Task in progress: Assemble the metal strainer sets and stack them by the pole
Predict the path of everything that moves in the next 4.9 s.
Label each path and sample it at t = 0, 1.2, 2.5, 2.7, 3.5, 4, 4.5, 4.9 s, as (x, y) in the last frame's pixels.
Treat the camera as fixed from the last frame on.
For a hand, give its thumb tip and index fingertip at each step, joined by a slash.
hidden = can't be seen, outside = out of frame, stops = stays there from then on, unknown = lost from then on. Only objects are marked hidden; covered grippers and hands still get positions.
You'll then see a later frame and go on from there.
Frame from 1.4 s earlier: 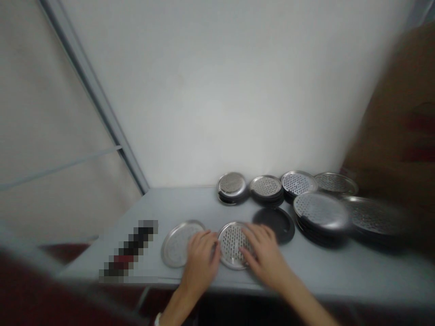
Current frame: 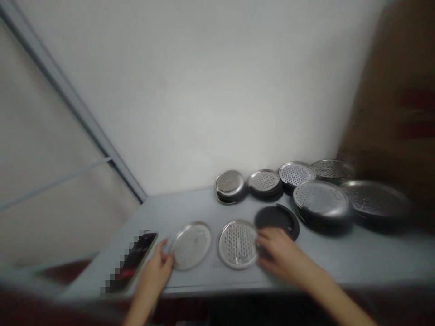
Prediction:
perforated metal strainer lid: (190, 245) (203, 232) (233, 232) (233, 233) stops
left hand: (171, 251)/(168, 242) (197, 235)/(191, 228) (219, 241)/(214, 224) (222, 245)/(216, 227) (222, 247)/(218, 231) (226, 254)/(218, 228) stops

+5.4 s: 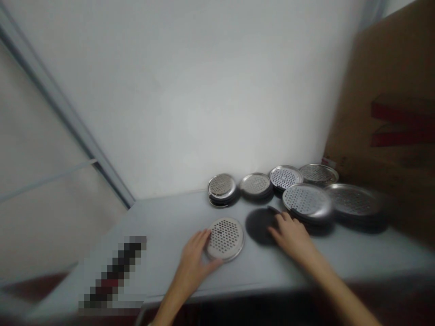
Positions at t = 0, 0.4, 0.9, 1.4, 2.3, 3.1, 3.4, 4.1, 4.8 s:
perforated metal strainer lid: (225, 238) (226, 239) (229, 242) (233, 243) (239, 239) (239, 239) (241, 236) hidden hidden
round black holder: (265, 225) (262, 227) (248, 241) (249, 242) (247, 241) (245, 241) (246, 237) stops
left hand: (219, 259)/(210, 232) (220, 262)/(212, 233) (222, 264)/(215, 234) (222, 266)/(215, 234) (233, 263)/(223, 231) (218, 264)/(216, 252) (231, 255)/(231, 235) (228, 229)/(227, 227) (211, 254)/(214, 247)
right hand: (273, 227)/(275, 222) (273, 226)/(265, 212) (254, 233)/(248, 226) (253, 231)/(248, 221) (256, 229)/(249, 220) (257, 229)/(250, 222) (259, 225)/(254, 220) (258, 223)/(254, 210) (259, 227)/(253, 211)

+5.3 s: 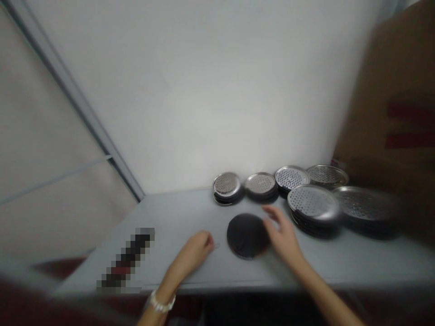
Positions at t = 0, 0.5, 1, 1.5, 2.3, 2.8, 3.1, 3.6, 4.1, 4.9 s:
small metal clip: (216, 245) (211, 227) (211, 229) (213, 228) (214, 230) (228, 227) (241, 230) (243, 234) (243, 246) (244, 244)
left hand: (210, 245)/(213, 248) (208, 229)/(207, 233) (207, 232)/(207, 234) (204, 231)/(209, 232) (210, 230)/(213, 232) (230, 227)/(229, 232) (245, 229)/(243, 235) (245, 232)/(243, 232) (246, 243)/(246, 245) (243, 246)/(250, 244)
right hand: (265, 217)/(262, 208) (269, 216)/(266, 216) (261, 219)/(258, 222) (253, 224)/(251, 227) (252, 225)/(250, 229) (243, 233)/(242, 232) (237, 235)/(241, 233) (238, 236)/(242, 239) (241, 250)/(243, 257) (237, 254)/(245, 270)

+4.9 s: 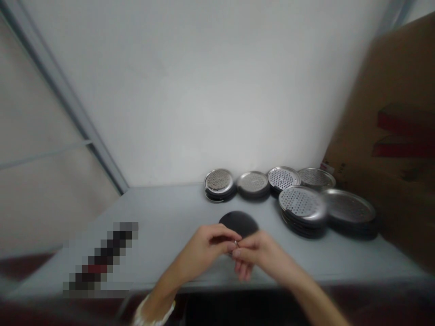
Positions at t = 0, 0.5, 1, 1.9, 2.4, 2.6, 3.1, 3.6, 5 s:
small metal clip: (236, 244) (238, 233) (238, 233) (241, 232) (241, 233) (241, 233) (237, 235) (235, 238) (243, 225)
left hand: (235, 246)/(242, 244) (235, 237)/(236, 238) (235, 238)/(236, 230) (239, 241)/(241, 245) (239, 242)/(240, 246) (239, 242)/(240, 246) (231, 228)/(227, 229) (236, 238)/(237, 237) (236, 246)/(232, 249)
right hand: (229, 254)/(236, 270) (237, 237)/(241, 256) (238, 237)/(239, 253) (243, 238)/(241, 250) (244, 238)/(240, 250) (245, 238)/(241, 250) (236, 239)/(237, 256) (230, 243)/(230, 251) (247, 227)/(242, 232)

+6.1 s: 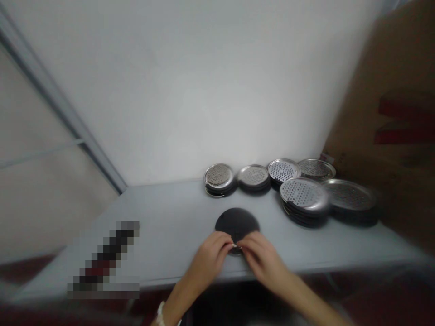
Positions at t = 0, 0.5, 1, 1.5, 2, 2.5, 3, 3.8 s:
left hand: (230, 243)/(235, 248) (232, 245)/(236, 249) (231, 245)/(235, 247) (230, 247)/(234, 251) (231, 247)/(236, 252) (232, 249)/(237, 252) (233, 249)/(237, 252) (243, 257)/(243, 242)
right hand: (245, 249)/(235, 249) (244, 254)/(242, 252) (244, 249)/(240, 254) (244, 250)/(240, 256) (245, 249)/(240, 256) (246, 250)/(240, 257) (247, 250)/(239, 255) (250, 242)/(245, 248)

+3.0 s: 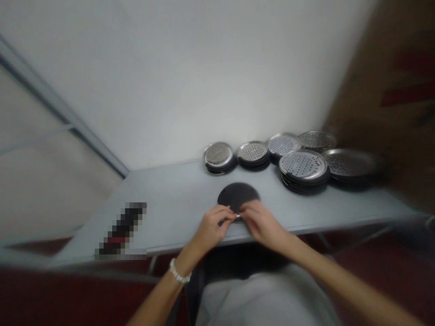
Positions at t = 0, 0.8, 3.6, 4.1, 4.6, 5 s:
round black holder: (239, 201) (239, 200) (139, 174) stops
stack of metal strainer plates with black holder: (220, 157) (220, 157) (220, 157) (219, 155) (218, 154) (235, 189)
left hand: (233, 217)/(237, 220) (243, 223)/(243, 211) (194, 163)/(194, 163) unknown
right hand: (246, 217)/(238, 221) (249, 210)/(244, 215) (253, 220)/(246, 220) (249, 216)/(246, 219) (254, 217)/(247, 219) (253, 218)/(249, 205)

